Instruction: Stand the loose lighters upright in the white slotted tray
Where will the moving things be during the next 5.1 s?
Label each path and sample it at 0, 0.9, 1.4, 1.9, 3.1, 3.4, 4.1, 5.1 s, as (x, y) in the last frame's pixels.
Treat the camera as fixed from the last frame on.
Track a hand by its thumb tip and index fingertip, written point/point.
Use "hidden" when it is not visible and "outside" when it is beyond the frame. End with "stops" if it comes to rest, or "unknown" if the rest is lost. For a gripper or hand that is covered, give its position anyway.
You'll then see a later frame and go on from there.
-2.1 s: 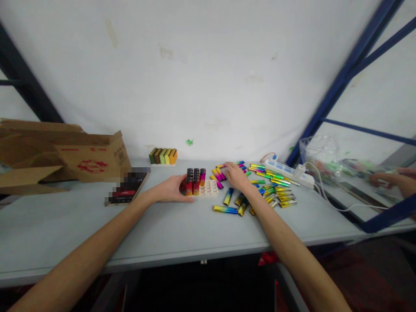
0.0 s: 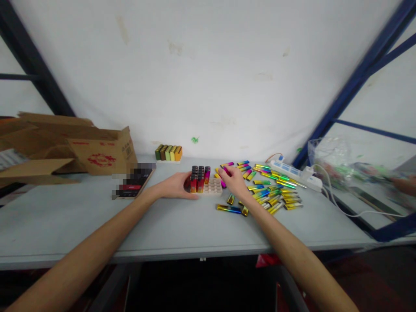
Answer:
magenta and gold lighter: (227, 172) (218, 177) (209, 179) stops
right hand: (218, 169)/(226, 179) (214, 170)/(215, 174) (209, 179)/(210, 179) (206, 181)/(210, 177) (229, 165)/(229, 164) (224, 166)/(224, 164) (223, 161)/(225, 172) (222, 166)/(228, 176)

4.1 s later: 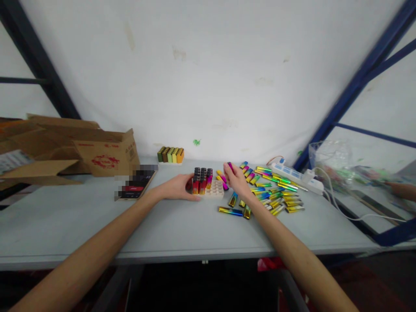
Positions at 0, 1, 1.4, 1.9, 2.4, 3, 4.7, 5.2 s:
magenta and gold lighter: (231, 168) (232, 172) (224, 171) (212, 182) stops
magenta and gold lighter: (222, 176) (222, 176) (222, 176) (222, 176) (222, 176) (222, 176) (233, 169) (234, 171)
right hand: (225, 164)/(227, 175) (224, 168)/(229, 179) (221, 170)/(219, 170) (213, 178)/(213, 177) (208, 183)/(212, 180) (227, 175)/(229, 176) (227, 164)/(230, 176) (227, 166)/(232, 177)

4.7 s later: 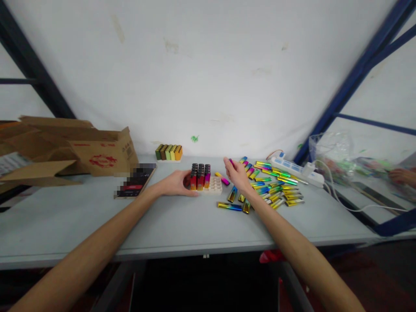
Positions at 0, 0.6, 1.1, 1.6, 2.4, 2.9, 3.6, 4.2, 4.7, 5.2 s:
magenta and gold lighter: (232, 165) (233, 166) (217, 178) (208, 182) stops
magenta and gold lighter: (222, 179) (222, 179) (222, 179) (222, 179) (222, 179) (225, 172) (225, 169) (234, 169) (224, 167) (217, 172)
right hand: (225, 160)/(229, 172) (226, 162)/(231, 173) (213, 173)/(215, 177) (209, 183)/(213, 183) (227, 170)/(228, 172) (226, 173)/(226, 171) (223, 163)/(220, 166) (226, 166)/(232, 177) (220, 168)/(221, 169) (216, 170)/(219, 173)

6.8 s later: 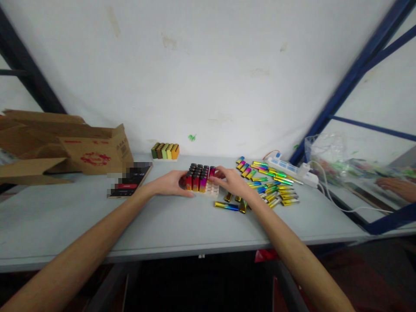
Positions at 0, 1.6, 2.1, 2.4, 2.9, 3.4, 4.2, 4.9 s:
magenta and gold lighter: (243, 166) (226, 166) (226, 168) (226, 170) (217, 171) (214, 173) (212, 174) (210, 173)
right hand: (210, 179)/(211, 175) (221, 161)/(221, 170) unknown

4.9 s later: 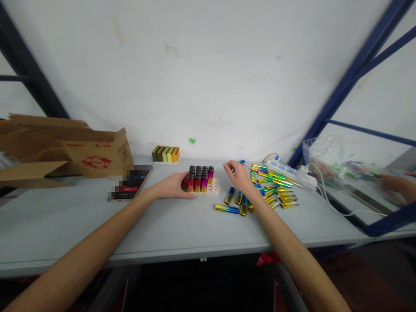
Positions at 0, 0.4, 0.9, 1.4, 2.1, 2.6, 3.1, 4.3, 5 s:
magenta and gold lighter: (240, 167) (240, 167) (237, 172) (233, 170) (228, 169) (229, 171) (219, 173) (210, 177) (210, 177)
right hand: (224, 166)/(223, 169) (228, 174)/(230, 167) (232, 173)/(236, 169) (233, 172)/(232, 171) (220, 167)/(228, 177) (221, 169)/(229, 177) (217, 169)/(217, 170) (244, 163)/(243, 167) (254, 168)/(255, 167)

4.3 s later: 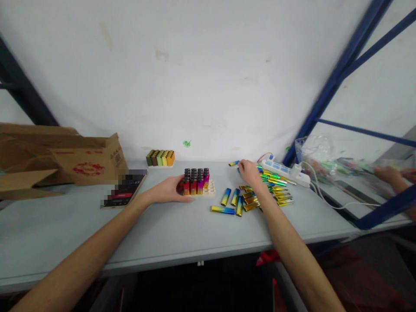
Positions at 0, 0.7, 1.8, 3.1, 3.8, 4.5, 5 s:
magenta and gold lighter: hidden (254, 169) (220, 170) (225, 173) (220, 169) (208, 183) (207, 184)
right hand: (239, 164)/(238, 168) (249, 168)/(251, 168) (214, 172)/(214, 175) (216, 171)/(224, 181) (215, 168)/(215, 170) (208, 182)/(208, 178) (205, 190)/(211, 190)

